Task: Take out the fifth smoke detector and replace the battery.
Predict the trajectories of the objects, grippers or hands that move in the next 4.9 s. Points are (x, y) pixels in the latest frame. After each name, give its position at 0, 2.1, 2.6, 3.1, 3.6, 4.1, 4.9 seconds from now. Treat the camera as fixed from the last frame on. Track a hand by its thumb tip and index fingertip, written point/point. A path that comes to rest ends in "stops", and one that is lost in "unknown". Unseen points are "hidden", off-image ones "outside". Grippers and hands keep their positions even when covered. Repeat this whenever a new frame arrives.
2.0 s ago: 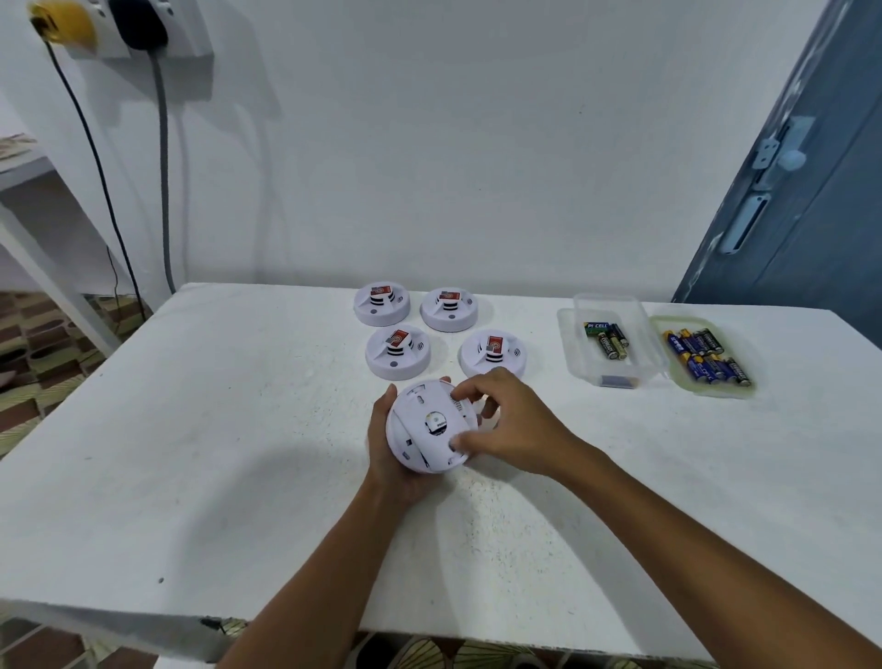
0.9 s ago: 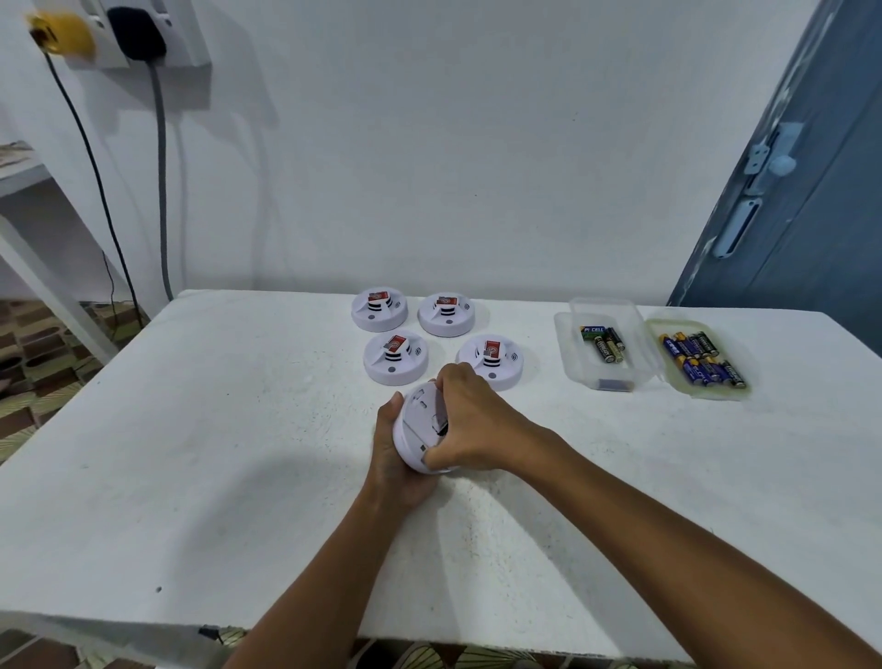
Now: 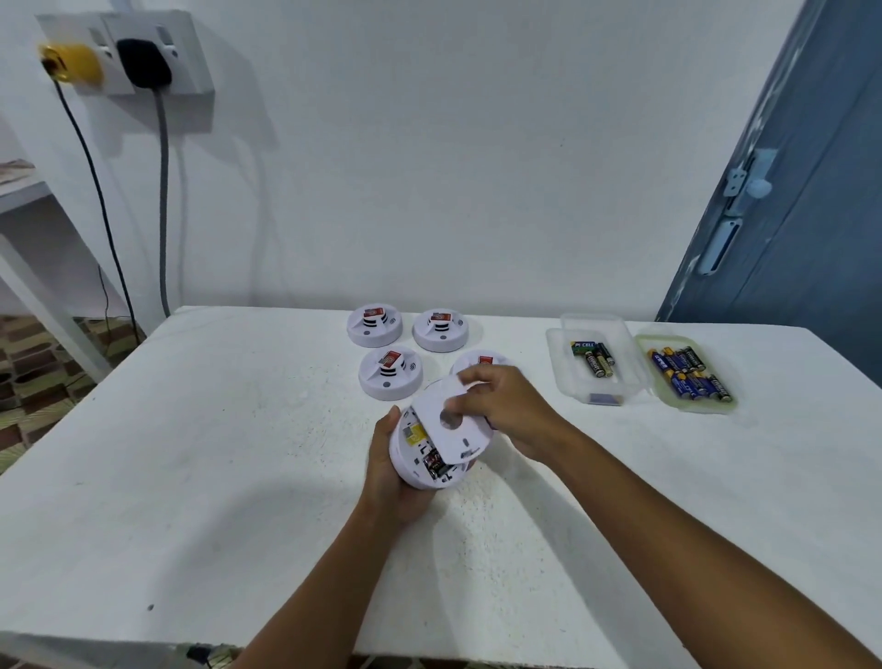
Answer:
white round smoke detector: (429, 448) hidden hidden (432, 443) (431, 443) (430, 442) (413, 436)
white detector mounting plate: (452, 419) (427, 410) (435, 427) (437, 431) (435, 434) (433, 433) (415, 417)
right hand: (445, 409)/(448, 393) (420, 428)/(429, 394) (416, 433)/(442, 409) (416, 438)/(436, 407) (415, 443)/(431, 406) (415, 443)/(421, 397) (419, 466)/(413, 407)

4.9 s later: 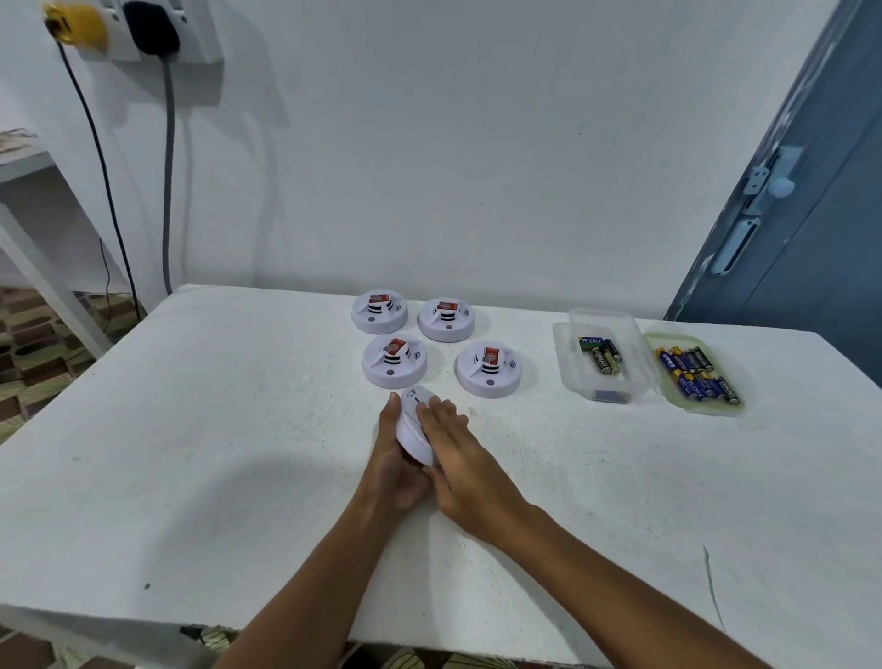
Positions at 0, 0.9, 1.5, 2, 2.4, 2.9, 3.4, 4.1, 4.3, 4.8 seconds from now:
white round smoke detector: (418, 426) (421, 426) (432, 432) (431, 433) (433, 435) (435, 423) (436, 408) (442, 400) stops
white detector mounting plate: (420, 407) (424, 411) (435, 421) (435, 425) (439, 427) (444, 410) (446, 390) (448, 381) stops
left hand: (402, 394)/(444, 400) (385, 390)/(435, 400) (402, 392)/(456, 405) (404, 390)/(448, 392) (404, 394)/(450, 398) (416, 380)/(452, 392) (426, 363)/(453, 372) (427, 360)/(447, 355) (435, 359)/(453, 356) (428, 348)/(457, 341)
right hand: (423, 456)/(419, 396) (451, 442)/(459, 419) (435, 429)/(447, 422) (421, 436)/(418, 390) (428, 435)/(423, 393) (438, 423)/(430, 387) (435, 396)/(436, 369) (442, 377)/(452, 363) (445, 373)/(459, 364) (447, 389)/(460, 362)

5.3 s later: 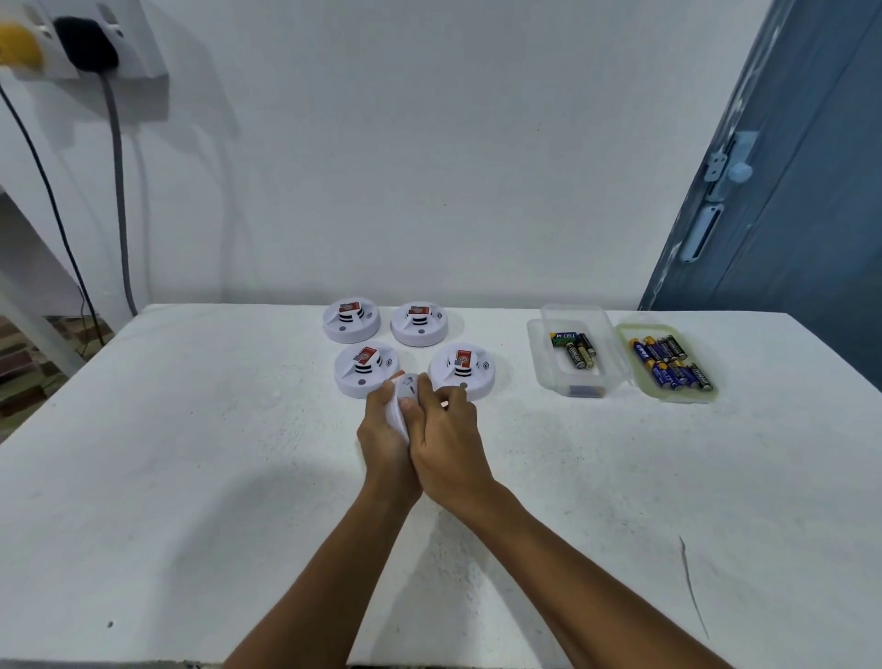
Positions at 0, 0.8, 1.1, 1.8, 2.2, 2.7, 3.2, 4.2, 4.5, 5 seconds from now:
white round smoke detector: (404, 410) (406, 407) (410, 408) (398, 401) (406, 404) (454, 401) (454, 414) (459, 421) stops
left hand: (389, 380)/(407, 368) (384, 372)/(392, 359) (387, 379)/(395, 364) (367, 369)/(396, 352) (380, 367)/(402, 358) (400, 375)/(401, 365) (413, 403)/(414, 390) (427, 424)/(430, 403) stops
right hand: (403, 396)/(420, 370) (400, 397)/(414, 366) (404, 398)/(422, 365) (441, 440)/(429, 400) (435, 441)/(435, 416) (464, 417)/(462, 386) (453, 455)/(455, 418) (460, 455)/(465, 425) (459, 454)/(466, 422) (491, 422)/(466, 420)

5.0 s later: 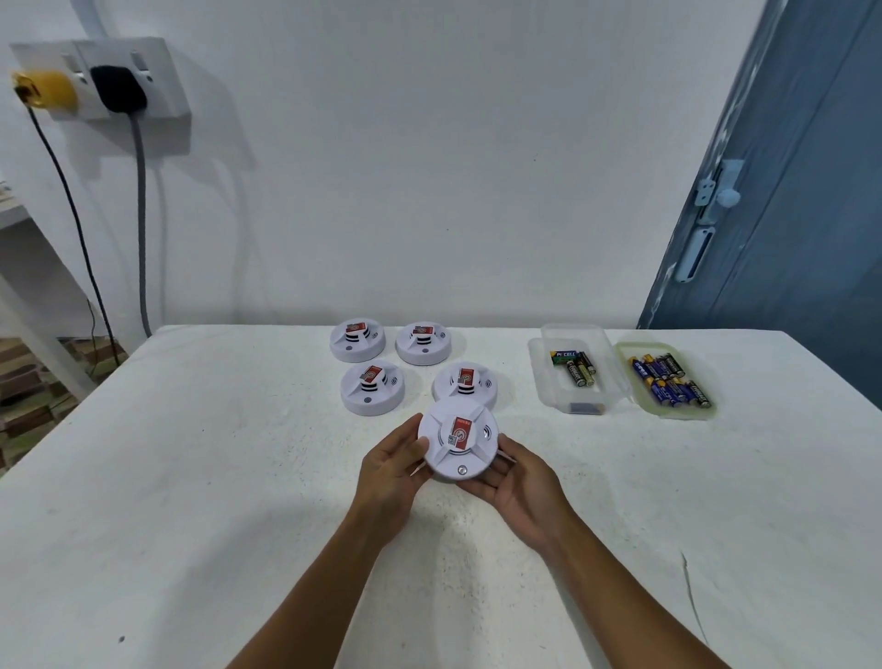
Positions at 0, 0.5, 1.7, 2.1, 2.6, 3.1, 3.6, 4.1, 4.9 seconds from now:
white round smoke detector: (458, 439) (457, 440) (457, 441) (457, 440) (458, 439) (458, 440) (457, 438) (459, 442) (483, 327)
left hand: (429, 438)/(432, 419) (424, 443)/(431, 420) (418, 444)/(426, 421) (420, 444)/(424, 420) (418, 442)/(423, 418) (420, 444)/(424, 418) (427, 435)/(427, 416) (426, 449)/(434, 427) (436, 336)/(436, 313)
right hand: (494, 438)/(470, 435) (491, 440)/(465, 436) (491, 441)/(467, 438) (491, 440)/(466, 438) (491, 440)/(468, 437) (490, 439)/(467, 437) (490, 438)/(467, 436) (492, 443)/(469, 441) (478, 353)/(482, 322)

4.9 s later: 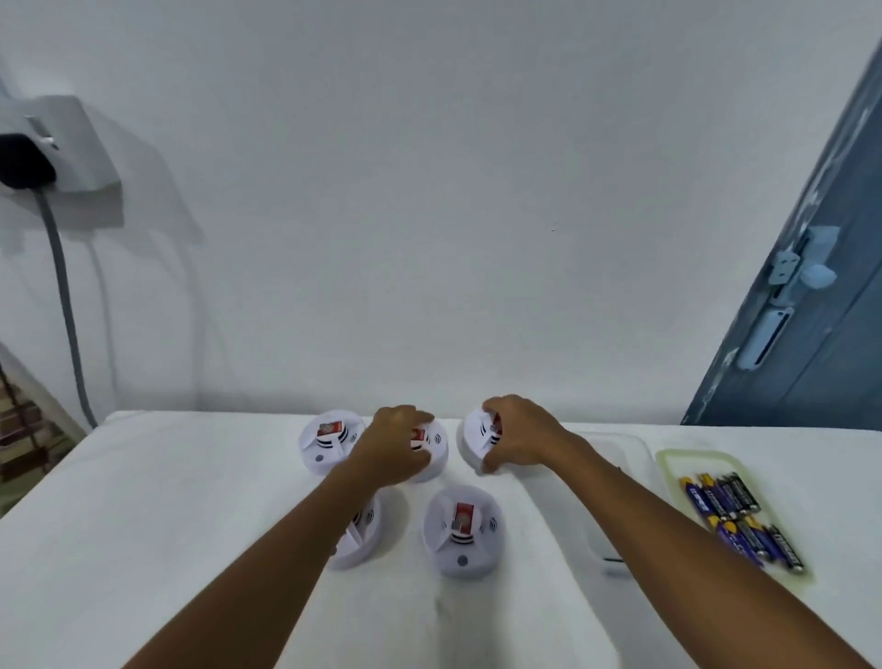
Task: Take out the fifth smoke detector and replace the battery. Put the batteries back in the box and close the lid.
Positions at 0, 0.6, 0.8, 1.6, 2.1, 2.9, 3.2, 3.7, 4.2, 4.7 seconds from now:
bunch of AA batteries: (768, 542) (768, 542) (767, 541) (763, 538) (759, 524) (754, 501) (662, 481) (633, 539) (633, 543) (632, 547)
left hand: (427, 448)/(429, 411) (432, 462)/(441, 418) (435, 463)/(442, 418) (739, 562)/(736, 539) (718, 551)/(706, 541) (725, 523)/(731, 497) (580, 466)/(586, 440) (590, 471)/(593, 449) (714, 530)/(712, 507) (657, 484)/(661, 463)
right hand: (480, 475)/(487, 423) (474, 479)/(478, 415) (471, 473)/(483, 406) (779, 542)/(768, 529) (732, 532)/(739, 513) (766, 515)/(780, 530) (669, 482)/(691, 497) (635, 498)/(646, 504) (722, 531)/(724, 510) (727, 536)/(724, 507)

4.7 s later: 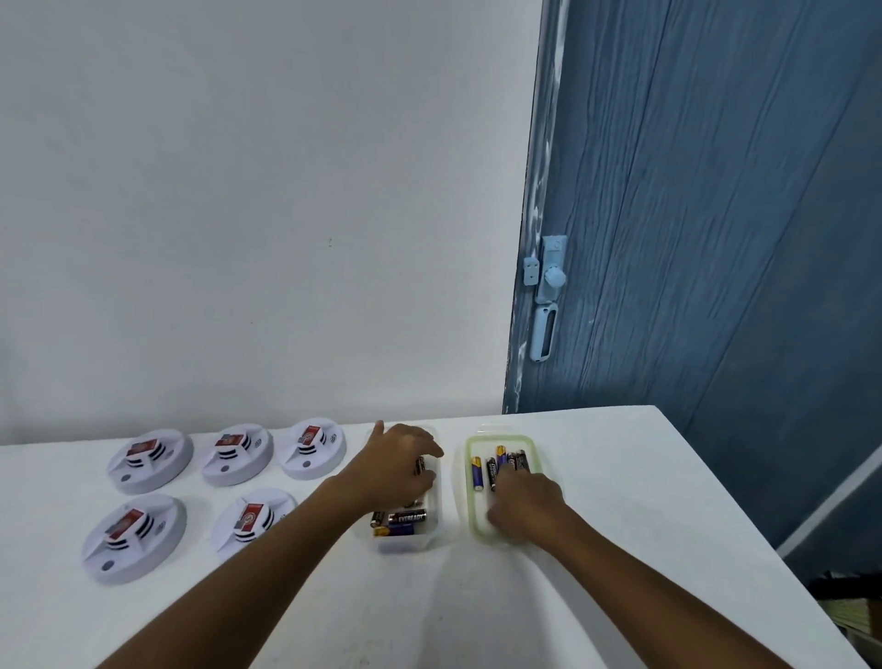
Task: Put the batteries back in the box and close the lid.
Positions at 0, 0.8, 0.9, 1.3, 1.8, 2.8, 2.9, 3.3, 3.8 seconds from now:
bunch of blue AA batteries: hidden (412, 458) (388, 479) (403, 513) stops
bunch of AA batteries: (510, 462) (510, 462) (510, 462) (494, 467) (494, 463) (488, 464) (488, 465) (487, 439) (390, 488)
left hand: (429, 466)/(442, 447) (373, 441)/(390, 430) (359, 444)/(380, 434) (438, 460)/(450, 448) (483, 513)/(487, 477) (487, 514)/(488, 478) (486, 514)/(487, 480) (447, 444)/(455, 427) (391, 432)/(405, 423)
right hand: (499, 506)/(507, 482) (402, 469)/(406, 472) (398, 483)/(398, 480) (504, 441)/(497, 442) (493, 470)/(500, 453) (501, 462)/(504, 451) (502, 461)/(503, 453) (495, 450)/(492, 458) (399, 491)/(393, 490)

